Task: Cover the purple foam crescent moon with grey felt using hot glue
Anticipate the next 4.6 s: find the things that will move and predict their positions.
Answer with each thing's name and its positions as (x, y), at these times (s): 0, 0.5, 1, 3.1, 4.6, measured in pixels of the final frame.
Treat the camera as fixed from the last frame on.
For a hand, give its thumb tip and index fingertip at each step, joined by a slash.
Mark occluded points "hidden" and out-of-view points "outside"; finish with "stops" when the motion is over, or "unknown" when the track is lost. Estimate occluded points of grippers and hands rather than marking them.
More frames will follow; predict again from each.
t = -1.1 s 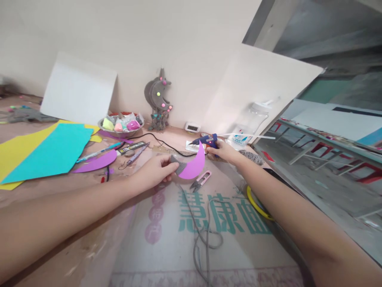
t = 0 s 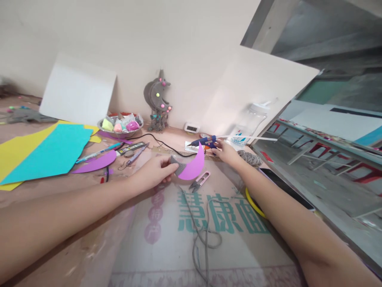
purple foam crescent with grey tip: (193, 167) (190, 158) (186, 165) (191, 172) (190, 189)
grey yarn strand: (202, 230) (202, 230) (198, 230) (214, 165) (200, 179)
left hand: (179, 166)/(173, 172) (177, 162)/(173, 165) (178, 169)/(182, 169) (186, 186)/(182, 179) (182, 172)/(186, 161)
right hand: (212, 149)/(213, 141) (192, 179)/(190, 175) (191, 184)/(189, 181) (224, 161)/(220, 159) (197, 182)/(194, 186)

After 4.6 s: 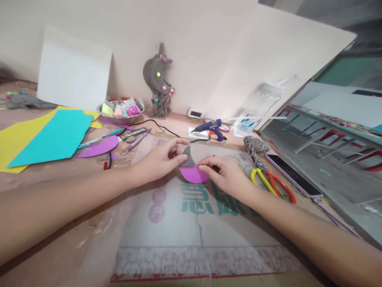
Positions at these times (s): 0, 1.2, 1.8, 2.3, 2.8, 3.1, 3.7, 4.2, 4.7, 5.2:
purple foam crescent with grey tip: (194, 173) (201, 176) (203, 180) (203, 181) (206, 188) stops
left hand: (186, 156)/(189, 145) (188, 155)/(177, 164) (188, 158)/(179, 166) (188, 160)/(177, 168) (191, 163)/(181, 172) (189, 166)/(179, 172) (189, 160)/(181, 168) (188, 161)/(181, 170) (187, 162)/(183, 169) (190, 165)/(180, 171)
right hand: (201, 166)/(198, 170) (212, 152)/(209, 152) (198, 166)/(195, 165) (196, 168)/(193, 167) (193, 172)/(194, 175) (195, 169)/(197, 173) (197, 166)/(198, 173) (197, 167)/(198, 173) stops

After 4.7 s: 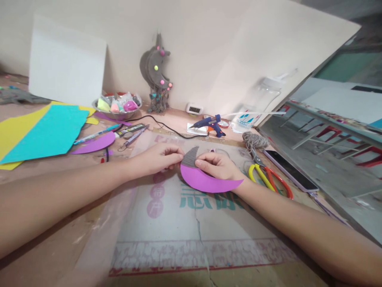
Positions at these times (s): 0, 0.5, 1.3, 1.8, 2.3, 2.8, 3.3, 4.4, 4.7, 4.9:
right hand: (195, 163)/(196, 169) (193, 164)/(195, 170) (193, 167)/(191, 168) (194, 168)/(191, 168) (193, 167)/(193, 171) (192, 169)/(190, 169) (192, 169)/(192, 173) (192, 167)/(190, 170) (194, 170)/(190, 167) (193, 170)/(190, 168)

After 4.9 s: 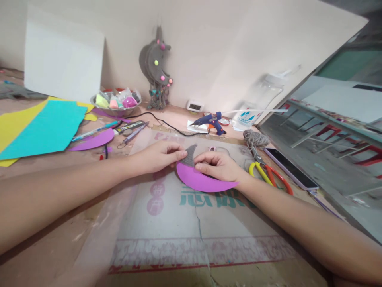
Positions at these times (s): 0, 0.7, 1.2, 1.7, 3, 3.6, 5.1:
purple foam crescent with grey tip: (200, 182) (200, 181) (200, 181) (200, 180) (199, 182) (198, 184) (201, 172)
right hand: (194, 168)/(191, 166) (195, 167)/(193, 168) (194, 166)/(193, 167) (195, 165)/(192, 167) (195, 165)/(194, 168) (191, 170)/(195, 170) (197, 157)/(194, 155)

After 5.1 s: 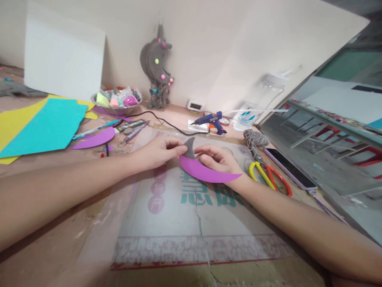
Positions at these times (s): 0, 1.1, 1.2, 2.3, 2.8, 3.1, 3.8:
blue hot glue gun: (211, 119) (211, 119) (211, 119) (211, 121) (232, 109) (237, 148) (222, 158)
purple foam crescent with grey tip: (202, 171) (190, 172) (190, 171) (191, 170) (191, 167) (189, 167) (186, 169)
left hand: (188, 149)/(182, 158) (191, 149)/(185, 157) (191, 148)/(184, 157) (188, 145)/(184, 153) (187, 143)/(178, 153) stops
right hand: (198, 156)/(194, 154) (198, 155)/(198, 162) (201, 152)/(198, 156) (210, 129)/(213, 127) (222, 120)/(218, 121) (224, 153)/(218, 157) (212, 165)/(215, 166)

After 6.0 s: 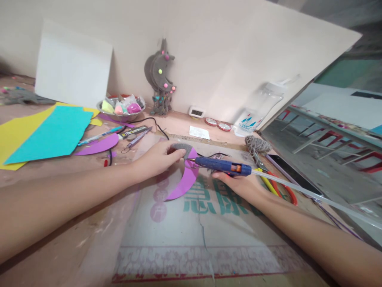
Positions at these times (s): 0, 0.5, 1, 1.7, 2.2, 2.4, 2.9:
right hand: (213, 172)/(215, 172) (213, 169)/(214, 169) (214, 167)/(215, 168) (215, 164)/(216, 164) stops

